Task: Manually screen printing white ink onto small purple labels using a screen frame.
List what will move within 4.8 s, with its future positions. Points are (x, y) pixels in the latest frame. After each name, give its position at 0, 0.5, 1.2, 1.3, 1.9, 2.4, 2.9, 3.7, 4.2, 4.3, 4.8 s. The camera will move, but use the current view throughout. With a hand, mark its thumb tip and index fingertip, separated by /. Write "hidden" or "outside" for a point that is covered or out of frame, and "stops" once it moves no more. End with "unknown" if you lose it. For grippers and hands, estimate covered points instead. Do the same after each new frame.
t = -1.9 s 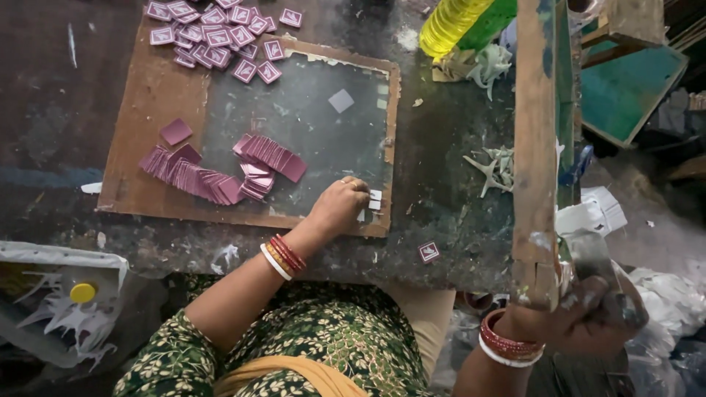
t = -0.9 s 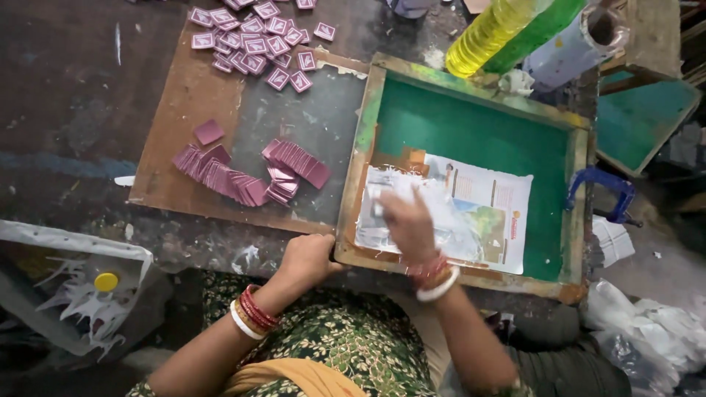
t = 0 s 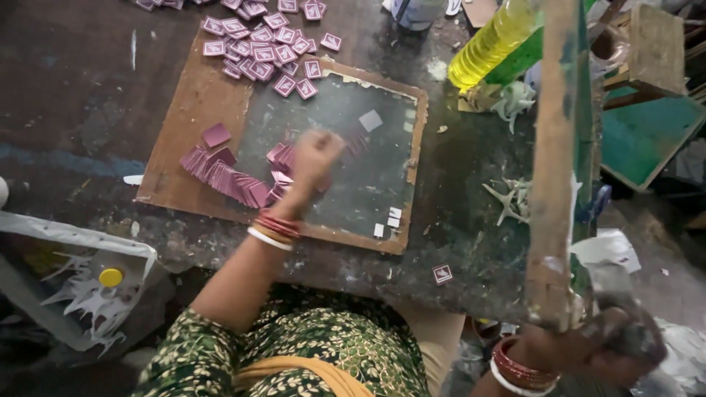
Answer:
wooden screen frame with green mesh: (567, 160) (570, 164) (570, 167) (554, 164) (469, 177) (469, 177) (469, 177) (563, 163) (558, 161) (556, 166) (565, 173)
small ink-covered squeegee: (604, 273) (610, 275) (598, 271) (558, 273) (458, 241) (391, 224) (379, 236) (601, 272) (590, 270) stops
small purple label: hidden (336, 195) (376, 208) (384, 210) hidden hidden hidden (327, 100) hidden hidden hidden
small purple label: hidden hidden hidden hidden hidden hidden hidden (321, 174) (337, 190) hidden hidden
left hand: (343, 146)/(339, 144) (339, 198)/(335, 200) (380, 230)/(388, 224) (384, 251)/(389, 240) (347, 268)/(334, 251) (351, 272)/(329, 255) (350, 265)/(329, 249) (321, 126)/(314, 122) (337, 194)/(336, 196) (355, 217)/(363, 213) (382, 227)/(392, 218)
right hand: (620, 311)/(627, 313) (628, 315)/(632, 318) (615, 313)/(628, 310) (562, 288)/(575, 283) (466, 248)/(461, 238) (395, 229)/(394, 216) (384, 256)/(376, 242) (607, 312)/(622, 313) (607, 306)/(618, 309) (603, 302)/(615, 304) (611, 306)/(623, 305)

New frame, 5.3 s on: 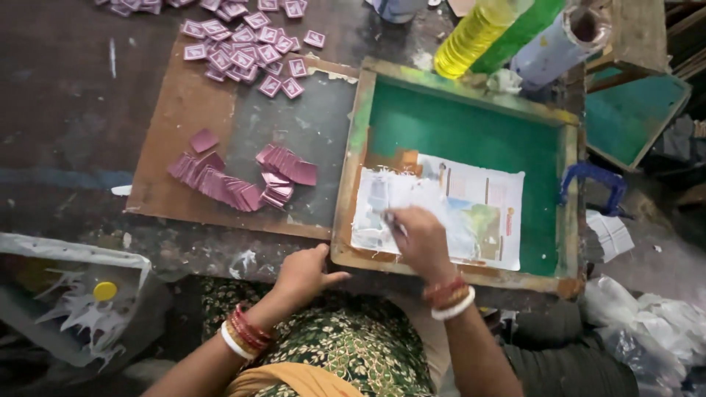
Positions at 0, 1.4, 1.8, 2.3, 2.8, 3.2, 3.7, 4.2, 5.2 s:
wooden screen frame with green mesh: (461, 176) (530, 151) (544, 153) (541, 152) (540, 157) (544, 159) (462, 169) (455, 171) (549, 153)
small ink-covered squeegee: (392, 221) (555, 257) (572, 258) (567, 258) (566, 256) (568, 257) (392, 240) (369, 240) (584, 266)
small purple label: hidden hidden (305, 176) (334, 191) (363, 206) hidden hidden hidden hidden
small purple label: hidden hidden hidden hidden hidden hidden hidden (302, 171) (329, 198)
left hand: (346, 277)/(322, 263) (313, 147)/(308, 149) (364, 204)/(363, 199) (317, 191)/(312, 175) (357, 221)/(368, 211) (370, 224)/(380, 218) (354, 263)/(348, 259) (335, 267)/(321, 256) (303, 180)/(296, 175)
right hand: (390, 222)/(388, 213) (565, 291)/(577, 289) (587, 298)/(592, 297) (581, 298)/(595, 292) (581, 294)/(591, 292) (585, 296)/(598, 293) (400, 252)/(395, 236) (376, 263)/(362, 248) (592, 311)/(611, 302)

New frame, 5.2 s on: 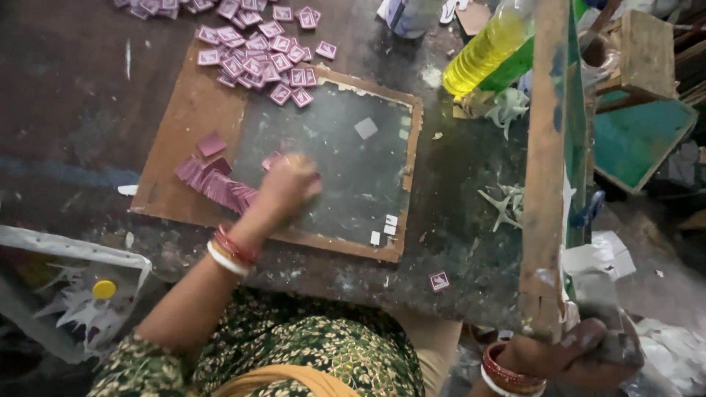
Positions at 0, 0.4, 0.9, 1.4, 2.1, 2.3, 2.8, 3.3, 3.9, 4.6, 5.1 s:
wooden screen frame with green mesh: (560, 168) (560, 173) (559, 177) (489, 167) (458, 181) (458, 181) (472, 182) (540, 157) (553, 165) (549, 172) (537, 167)
small ink-covered squeegee: (591, 280) (589, 276) (582, 270) (449, 269) (393, 240) (385, 194) (420, 268) (574, 266) (584, 272) (568, 265) (548, 256)
small purple label: (339, 202) (349, 213) (362, 214) (377, 215) hidden hidden hidden (379, 181) (310, 60) stops
small purple label: hidden hidden hidden hidden hidden hidden hidden (311, 178) (333, 188) hidden hidden
left hand: (316, 183)/(309, 177) (344, 228)/(351, 222) (376, 230)/(385, 225) (366, 255)/(376, 254) (350, 271)/(330, 259) (347, 276)/(327, 262) (365, 292)/(351, 281) (356, 196)/(381, 171) (332, 193)/(333, 195) (374, 229)/(386, 224) (381, 238)/(388, 225)
right hand: (598, 325)/(618, 319) (603, 318)/(613, 312) (598, 314)/(613, 311) (455, 263)/(452, 254) (395, 248)/(387, 236) (387, 203)/(383, 196) (417, 271)/(418, 260) (574, 303)/(592, 301) (594, 304)/(605, 306) (585, 304)/(599, 300) (563, 289)/(571, 278)

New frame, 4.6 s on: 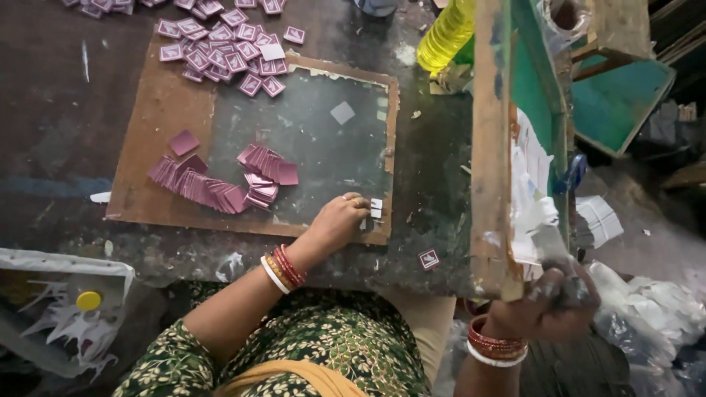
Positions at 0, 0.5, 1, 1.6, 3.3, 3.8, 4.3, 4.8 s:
wooden screen frame with green mesh: (521, 143) (508, 139) (501, 138) (443, 165) hidden hidden hidden (544, 152)
small ink-covered squeegee: (545, 234) (525, 227) (502, 224) (363, 186) hidden hidden hidden (594, 264)
small purple label: hidden hidden hidden hidden (294, 202) (290, 183) (349, 210) hidden
left hand: (356, 219)/(368, 212) (364, 227)/(369, 213) (364, 233)/(367, 221) (334, 265)/(315, 251) (275, 63)/(272, 46) (293, 172)/(291, 162) (347, 219)/(351, 214) (360, 217)/(366, 213)
right hand: (563, 271)/(576, 265) (540, 258)/(548, 246) (523, 258)/(530, 246) (366, 195)/(357, 187) unknown

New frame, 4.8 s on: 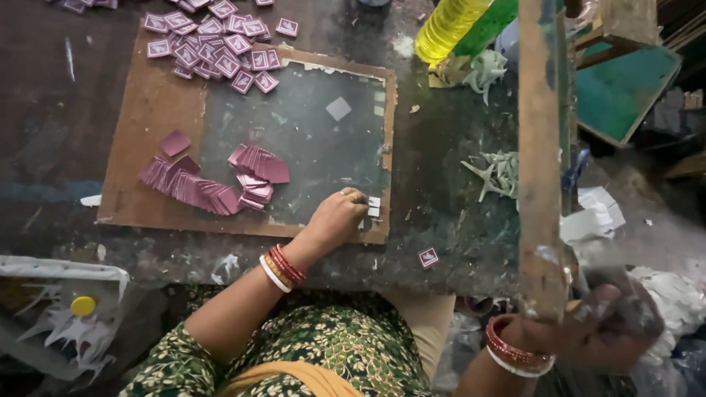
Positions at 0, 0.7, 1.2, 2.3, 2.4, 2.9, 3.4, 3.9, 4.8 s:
wooden screen frame with green mesh: (549, 154) (437, 158) (437, 158) (437, 158) (437, 158) (507, 134) (534, 132) (534, 138) (446, 156)
small ink-covered squeegee: (601, 270) (368, 173) (367, 225) (360, 199) (358, 220) (523, 251) (573, 245) (562, 238) (388, 240)
small purple label: hidden hidden hidden hidden hidden (285, 170) (318, 188) (348, 204) hidden
left hand: (360, 219)/(366, 214) (336, 266)/(319, 254) (338, 264)/(319, 249) (332, 263)/(310, 247) (330, 261)/(310, 245) (359, 223)/(362, 192) (296, 173)/(286, 158) (344, 220)/(349, 211) (347, 259)/(335, 252)
right hand: (612, 286)/(614, 284) (375, 191)/(366, 182) (388, 240)/(376, 239) (363, 208)/(353, 197) (363, 238)/(352, 224) (526, 265)/(536, 259) (592, 280)/(600, 277) (581, 277)/(589, 273) (386, 242)/(384, 227)

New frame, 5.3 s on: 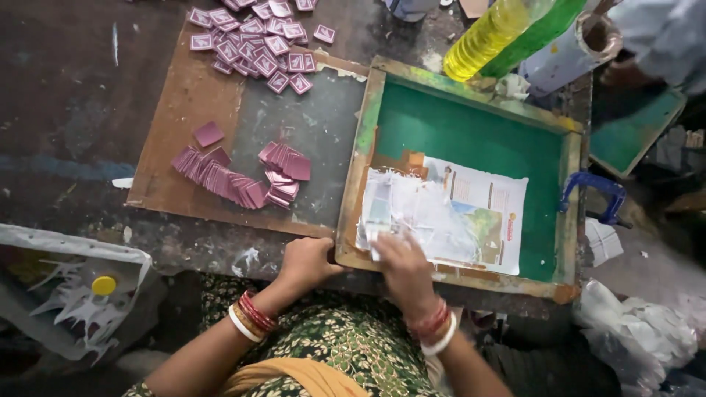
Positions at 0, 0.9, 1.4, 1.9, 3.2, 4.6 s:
wooden screen frame with green mesh: (463, 179) (574, 159) (563, 163) (562, 162) (524, 156) (570, 158)
small ink-covered squeegee: (379, 237) (610, 286) (593, 273) (589, 260) (516, 270) (601, 274)
small purple label: (299, 169) (341, 196) (360, 210) hidden (382, 209) hidden
small purple label: hidden hidden hidden hidden (301, 164) (379, 209)
left hand: (347, 271)/(328, 255) (311, 159)/(299, 124) (350, 222)/(361, 215) (375, 227)/(382, 222) (382, 260)/(398, 223) (371, 225)/(381, 214)
right hand: (382, 250)/(374, 236) (613, 331)/(612, 317) (604, 316)/(617, 305) (599, 306)/(609, 296) (517, 285)/(521, 272) (616, 314)/(622, 304)

